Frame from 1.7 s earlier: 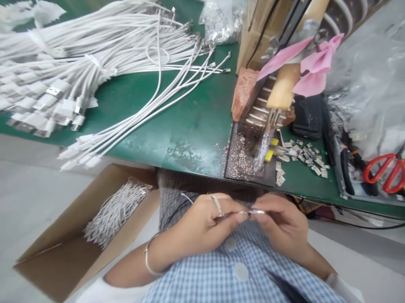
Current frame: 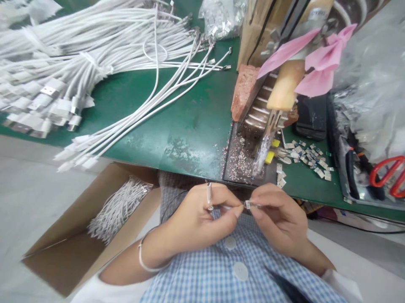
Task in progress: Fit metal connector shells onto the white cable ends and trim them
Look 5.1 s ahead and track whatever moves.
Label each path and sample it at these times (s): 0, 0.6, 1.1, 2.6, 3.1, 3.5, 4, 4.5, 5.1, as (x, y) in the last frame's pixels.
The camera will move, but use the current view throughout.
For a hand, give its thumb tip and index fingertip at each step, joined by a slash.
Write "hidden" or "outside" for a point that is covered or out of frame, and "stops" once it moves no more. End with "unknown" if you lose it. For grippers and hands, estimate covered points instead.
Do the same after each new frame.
white cables with metal USB plugs: (247, 205) (246, 202) (243, 204) (248, 197) (248, 186) (251, 185) stops
left hand: (237, 209)/(240, 220) (236, 209)/(239, 217) (234, 209)/(238, 217) (236, 203)/(238, 210) (235, 195)/(237, 202) stops
right hand: (254, 210)/(251, 205) (252, 223)/(242, 204) (251, 226)/(239, 203) (277, 209)/(269, 203) (262, 202)/(263, 205) (263, 197)/(267, 201) (261, 196)/(263, 199) stops

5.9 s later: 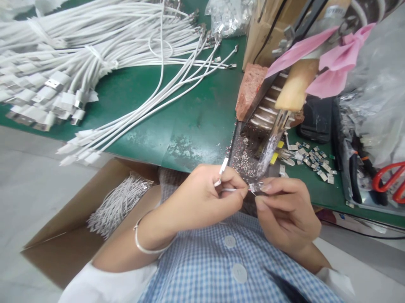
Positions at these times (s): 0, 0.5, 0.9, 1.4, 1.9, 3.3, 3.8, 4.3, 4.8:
white cables with metal USB plugs: (252, 188) (252, 192) (248, 197) (250, 195) (248, 198) (249, 201) (245, 200) (246, 204) (243, 193)
red-handled scissors: (395, 179) (395, 179) (395, 179) (395, 179) (395, 179) (320, 251) (264, 224) (265, 225) (248, 222)
left hand: (233, 194)/(237, 205) (239, 195)/(239, 205) (234, 200)/(234, 210) (239, 201)/(237, 209) (239, 198)/(236, 207) (245, 209)/(237, 215) (242, 207)/(235, 214) (244, 213)/(235, 220) (239, 199)/(240, 209)
right hand: (260, 201)/(260, 204) (262, 206)/(262, 212) (261, 214)/(261, 218) (250, 219)/(247, 197) (247, 223)/(244, 201) (282, 240)/(283, 227) (266, 223)/(260, 217) (266, 221)/(260, 219) (244, 223)/(244, 214)

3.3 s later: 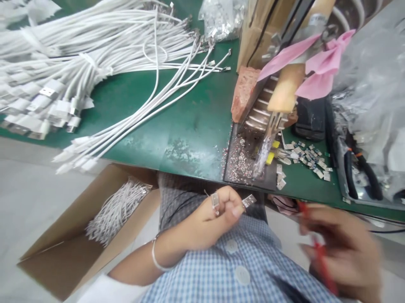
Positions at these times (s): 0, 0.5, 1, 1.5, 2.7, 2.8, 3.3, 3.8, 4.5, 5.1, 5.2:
white cables with metal USB plugs: (247, 201) (243, 201) (244, 205) (242, 194) (238, 197) (238, 197) (237, 194) (233, 191) (231, 194) (234, 197) (234, 197)
red-handled scissors: (318, 248) (262, 224) (264, 224) (247, 223) (250, 219) (251, 217) (248, 217) (242, 233) (249, 218) stops
left hand: (244, 209)/(236, 216) (240, 208)/(234, 216) (243, 214)/(234, 221) (237, 200)/(239, 210) (238, 207)/(239, 216) (239, 207)/(239, 216) (235, 205)/(237, 213) (232, 203)/(236, 209) (237, 206)/(233, 213) (238, 210)/(234, 217) (238, 210)/(234, 217)
right hand: (281, 239)/(281, 226) (265, 222)/(260, 217) (265, 221)/(259, 219) (244, 224)/(243, 215) (255, 218)/(250, 213) (256, 216)/(250, 212) (250, 217)/(246, 212) (233, 224)/(237, 218) (250, 220)/(247, 212) (251, 213)/(248, 212) (250, 215)/(247, 212)

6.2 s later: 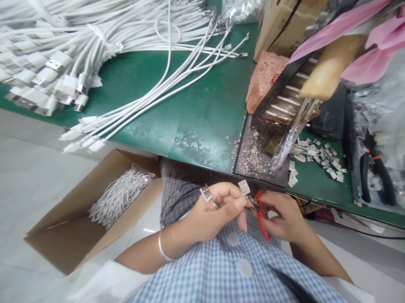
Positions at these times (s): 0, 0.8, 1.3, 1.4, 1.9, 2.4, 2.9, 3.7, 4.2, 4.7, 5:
red-handled scissors: (260, 212) (254, 222) (259, 213) (260, 211) (260, 210) (254, 213) (256, 219) (260, 212) (252, 219) (254, 220) (255, 215)
left hand: (248, 201)/(246, 210) (245, 201)/(247, 202) (247, 200)/(245, 205) (248, 201)/(244, 207) (247, 200)/(244, 212) (245, 200)/(242, 208) (247, 198)/(246, 204) (245, 201)/(245, 212) (248, 197)/(244, 203) stops
right hand: (256, 209)/(256, 206) (241, 212)/(245, 208) (254, 212)/(254, 206) (257, 209)/(256, 206) (258, 208)/(257, 206) (250, 210)/(249, 207) (246, 213)/(249, 207) (258, 209)/(256, 208) (243, 212)/(246, 207) (245, 215)/(248, 209) (251, 215)/(252, 209)

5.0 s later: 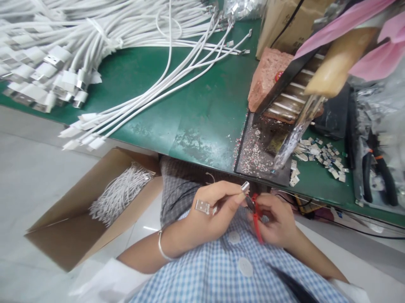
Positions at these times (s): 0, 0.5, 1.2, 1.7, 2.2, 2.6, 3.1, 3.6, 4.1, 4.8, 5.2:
white cables with metal USB plugs: (245, 188) (247, 198) (242, 187) (234, 182) (235, 190) (224, 187) (212, 185) (203, 186) (211, 188) (246, 191) (247, 193)
red-handled scissors: (256, 215) (257, 215) (261, 215) (263, 214) (261, 222) (253, 222) (246, 218) (251, 220) (258, 220) (269, 219) (261, 212)
left hand: (243, 198)/(247, 201) (243, 200)/(250, 202) (245, 203)/(241, 208) (240, 195)/(237, 200) (255, 215)/(249, 215) (248, 204)/(248, 204) (239, 205)/(237, 206) (233, 201)/(232, 186) (236, 204)/(236, 195) (248, 208)/(245, 210) (245, 206)/(246, 211)
right hand: (252, 214)/(253, 208) (253, 211)/(253, 208) (254, 211)/(257, 207) (250, 220)/(255, 213) (274, 224)/(242, 218) (260, 222)/(238, 226) (260, 204)/(257, 212) (241, 232)/(238, 217) unknown

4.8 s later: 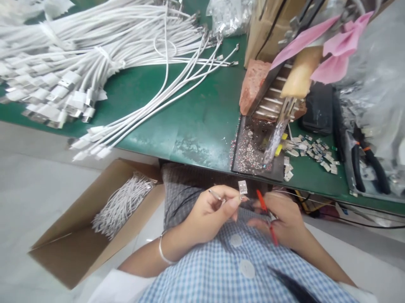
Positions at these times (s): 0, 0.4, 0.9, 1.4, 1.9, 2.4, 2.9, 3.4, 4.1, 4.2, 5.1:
white cables with metal USB plugs: (242, 188) (243, 189) (244, 192) (245, 207) (242, 192) (237, 192) (237, 191) stops
red-handled scissors: (267, 214) (259, 208) (258, 208) (258, 209) (253, 211) (256, 212) (256, 210) (255, 210) (255, 209) (255, 209) (252, 210)
left hand: (244, 201)/(243, 205) (242, 202)/(243, 207) (242, 203)/(245, 211) (240, 206)/(249, 206) (242, 205)/(242, 214) (239, 204)/(237, 207) (237, 203)/(235, 207) (238, 199)/(239, 208) (241, 203)/(241, 214) (240, 203)/(241, 214) (239, 199)/(235, 209)
right hand: (245, 218)/(255, 214) (245, 210)/(265, 215) (242, 210)/(264, 216) (249, 202)/(264, 218) (244, 202)/(258, 219) (239, 214)/(253, 217) (240, 210)/(262, 219) (240, 207)/(260, 217) (245, 204)/(261, 216) (245, 204)/(261, 216) (235, 210)/(257, 219)

